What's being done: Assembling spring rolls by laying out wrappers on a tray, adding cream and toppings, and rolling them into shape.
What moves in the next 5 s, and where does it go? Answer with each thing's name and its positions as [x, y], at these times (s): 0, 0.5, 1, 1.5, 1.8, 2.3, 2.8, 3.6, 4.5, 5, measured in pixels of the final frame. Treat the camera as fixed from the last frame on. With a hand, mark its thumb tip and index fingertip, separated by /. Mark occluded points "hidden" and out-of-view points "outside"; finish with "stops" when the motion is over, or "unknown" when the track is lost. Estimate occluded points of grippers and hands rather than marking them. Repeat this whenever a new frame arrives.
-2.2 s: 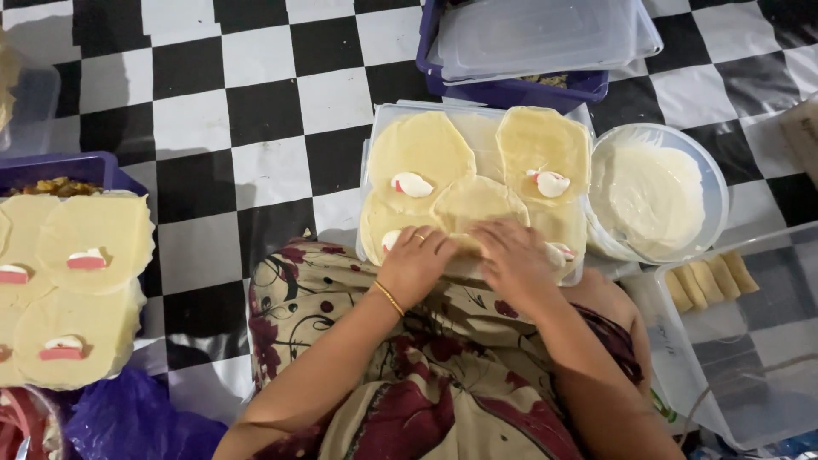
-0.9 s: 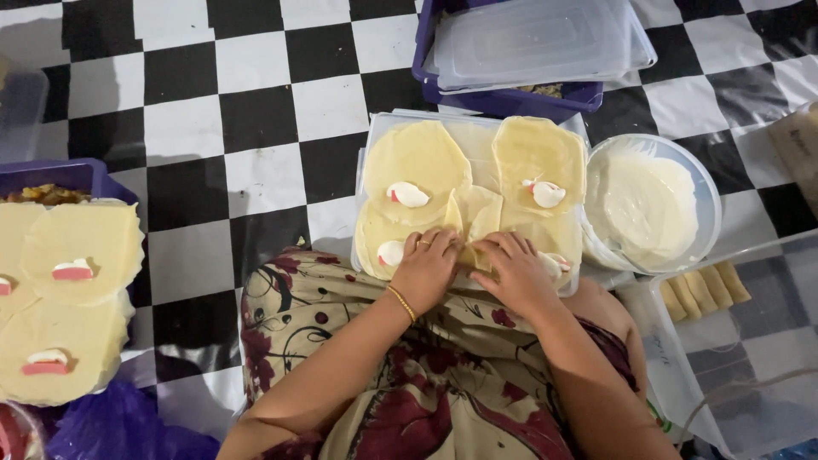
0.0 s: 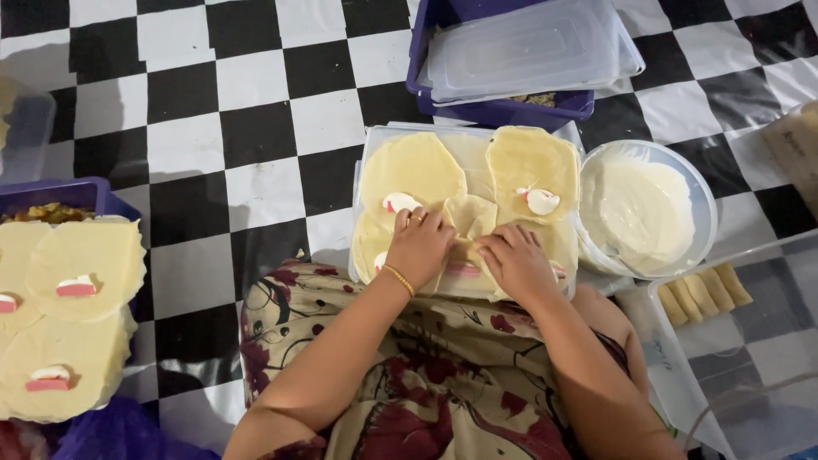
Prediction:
yellow spring roll wrapper with filling: [468, 226] [469, 216] [468, 211] [471, 195] [487, 184] [497, 202] [505, 213] outside [779, 272] [779, 272]
left hand: [453, 243]/[445, 237] [449, 219]/[447, 208] [452, 227]/[449, 214] [460, 193]/[457, 189] [465, 192]/[474, 175] [458, 171]/[506, 173] [447, 181]/[514, 181] [493, 294]/[510, 302] [416, 245]/[434, 231] [409, 235]/[400, 220]
right hand: [480, 252]/[482, 242] [488, 224]/[487, 218] [478, 235]/[478, 212] [490, 204]/[487, 194] [494, 193]/[493, 169] [488, 262]/[499, 177] [503, 271]/[526, 173] [788, 262]/[806, 253] [787, 290]/[792, 288] [493, 233]/[486, 227]

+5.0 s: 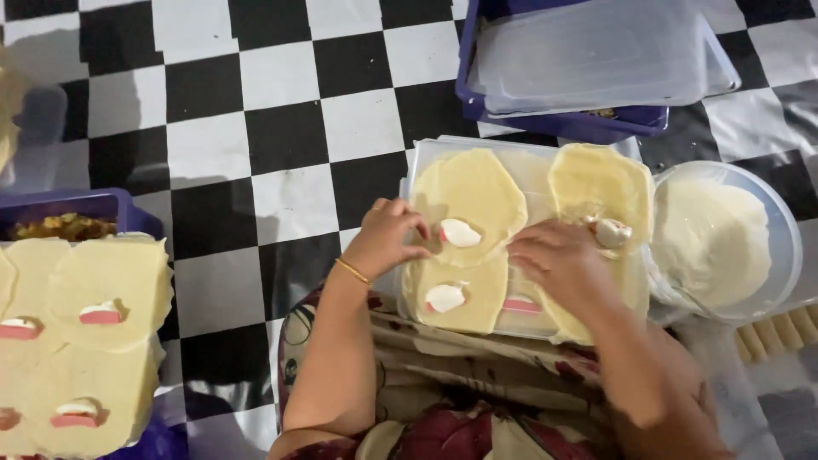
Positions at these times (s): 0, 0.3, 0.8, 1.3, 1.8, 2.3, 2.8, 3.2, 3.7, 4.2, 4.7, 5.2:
yellow spring roll wrapper with filling: [469, 207] [456, 198] [457, 192] [453, 190] [449, 187] [458, 192] [468, 193] [461, 186] [461, 192] [462, 194] [462, 180] [470, 159]
left hand: [429, 256]/[420, 239] [430, 241]/[422, 238] [441, 249]/[429, 231] [436, 216]/[429, 215] [420, 228]/[414, 220] [438, 219]/[436, 215] [475, 257]/[475, 220] [448, 207]/[447, 189] [457, 235]/[457, 209] [459, 229]/[454, 204] [461, 188]/[454, 175] [463, 167]/[462, 150]
right hand: [520, 260]/[514, 254] [476, 254]/[482, 254] [493, 218]/[494, 217] [472, 225]/[461, 212] [445, 225]/[428, 215] [511, 243]/[506, 226] [511, 235]/[509, 230] [486, 223]/[479, 225] [471, 236]/[470, 208] [475, 227]/[479, 205] [480, 195]/[476, 187] [495, 172]/[488, 161]

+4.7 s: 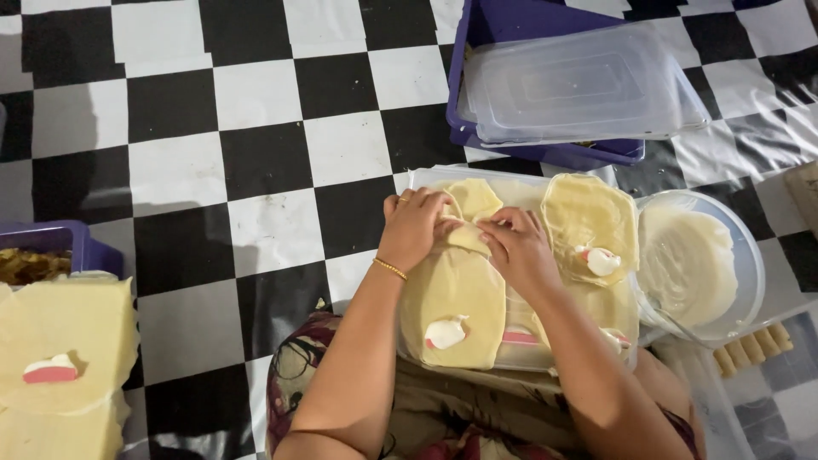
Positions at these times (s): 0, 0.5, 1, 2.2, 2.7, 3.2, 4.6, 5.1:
yellow spring roll wrapper with filling: [468, 222] [474, 201] [484, 201] [495, 189] [502, 215] [497, 214] [644, 392] hidden
left hand: [459, 225]/[450, 211] [460, 203]/[459, 186] [469, 215]/[468, 195] [471, 197]/[476, 178] [466, 177]/[521, 185] [426, 185]/[513, 186] [310, 294]/[317, 288] [393, 328]/[382, 313]
right hand: [483, 236]/[480, 228] [498, 213]/[491, 202] [497, 221]/[491, 197] [513, 207]/[507, 177] [512, 198]/[513, 166] [483, 257]/[517, 184] [660, 417]/[650, 407] [625, 354]/[654, 318]

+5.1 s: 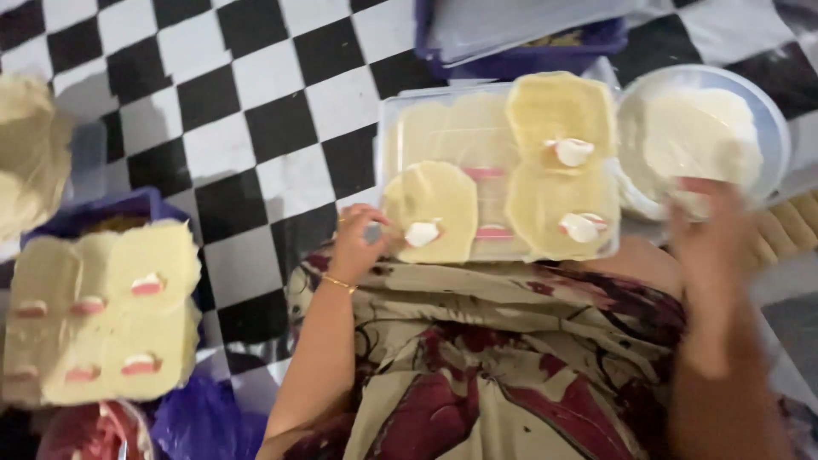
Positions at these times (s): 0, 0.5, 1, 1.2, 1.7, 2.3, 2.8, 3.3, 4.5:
yellow spring roll wrapper with filling: [429, 212] [420, 205] [422, 195] [417, 194] [408, 197] [419, 202] [424, 201] [425, 195] [423, 189]
left hand: [396, 237]/[386, 226] [404, 244]/[396, 240] [410, 221]/[399, 213] [392, 231]/[383, 223] [386, 228]/[384, 225] [403, 242]/[402, 227] [424, 249]/[421, 221] [436, 247]/[431, 206] [416, 206]/[414, 199]
right hand: [644, 240]/[677, 197] [444, 249]/[450, 247] [428, 235]/[417, 226] [412, 236]/[400, 232] [443, 226]/[440, 222] [516, 215]/[514, 206] [619, 230]/[627, 227] [464, 225]/[462, 222] [439, 218]/[439, 204]

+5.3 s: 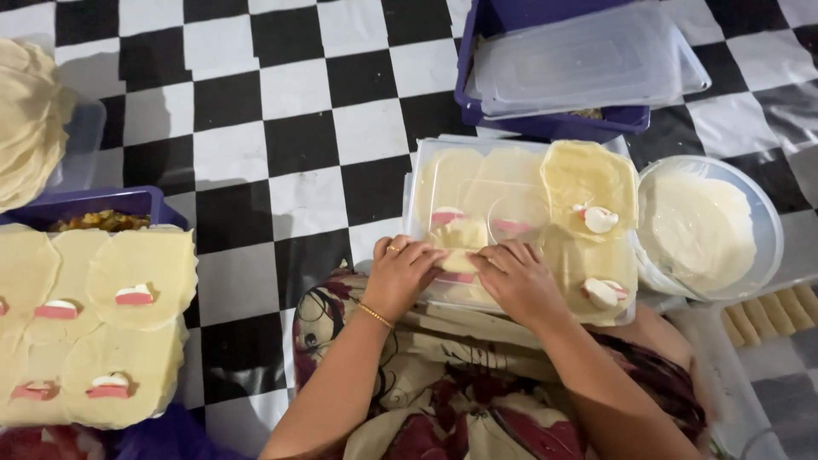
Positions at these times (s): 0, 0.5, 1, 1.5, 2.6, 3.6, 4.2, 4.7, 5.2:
yellow spring roll wrapper with filling: [459, 248] [452, 248] [461, 252] [461, 237] [501, 253] outside [720, 368] hidden hidden
left hand: [442, 267]/[443, 253] [444, 246]/[446, 235] [446, 271]/[445, 247] [443, 233]/[444, 224] [431, 244]/[503, 222] [383, 269]/[369, 247] [369, 258]/[360, 246] [404, 245]/[393, 231] [384, 217]/[387, 219]
right hand: [480, 269]/[472, 260] [474, 253]/[468, 248] [477, 268]/[470, 251] [492, 240]/[484, 230] [494, 332]/[514, 245] [812, 350]/outside [725, 383]/[724, 370] [706, 298]/[707, 292] [618, 266]/[609, 273]

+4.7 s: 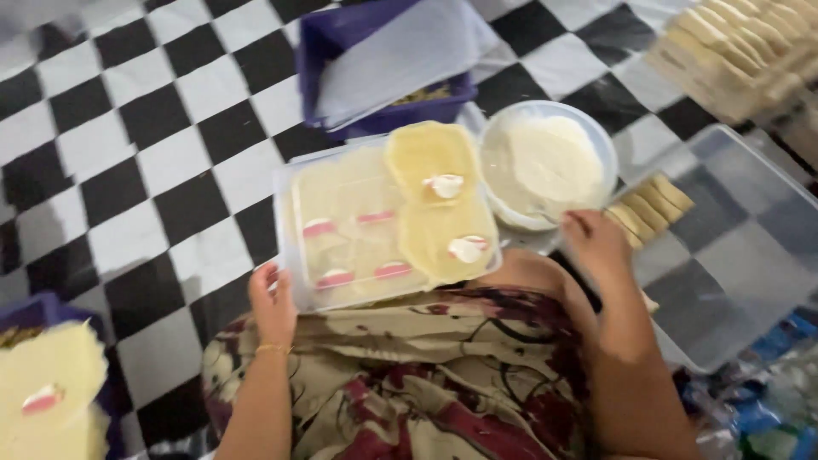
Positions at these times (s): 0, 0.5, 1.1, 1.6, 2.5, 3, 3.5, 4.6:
yellow spring roll wrapper with filling: [432, 164] [432, 164] [432, 164] [404, 185] [406, 181] [411, 177] stops
clear lidded plastic tray: [387, 221] [368, 226] [341, 238] stops
left hand: [285, 274]/[273, 266] [253, 255]/[269, 257] [352, 250]/[349, 238] [385, 215]/[380, 215] [383, 208]/[381, 205] [406, 215]/[399, 186] [407, 212]/[400, 191] [421, 221]/[422, 198]
right hand: [561, 229]/[567, 224] [458, 228]/[470, 236] [430, 233]/[430, 227] [428, 201]/[426, 192] [454, 204]/[448, 188] [428, 190]/[423, 188] [418, 210]/[413, 191] [432, 173]/[428, 165]

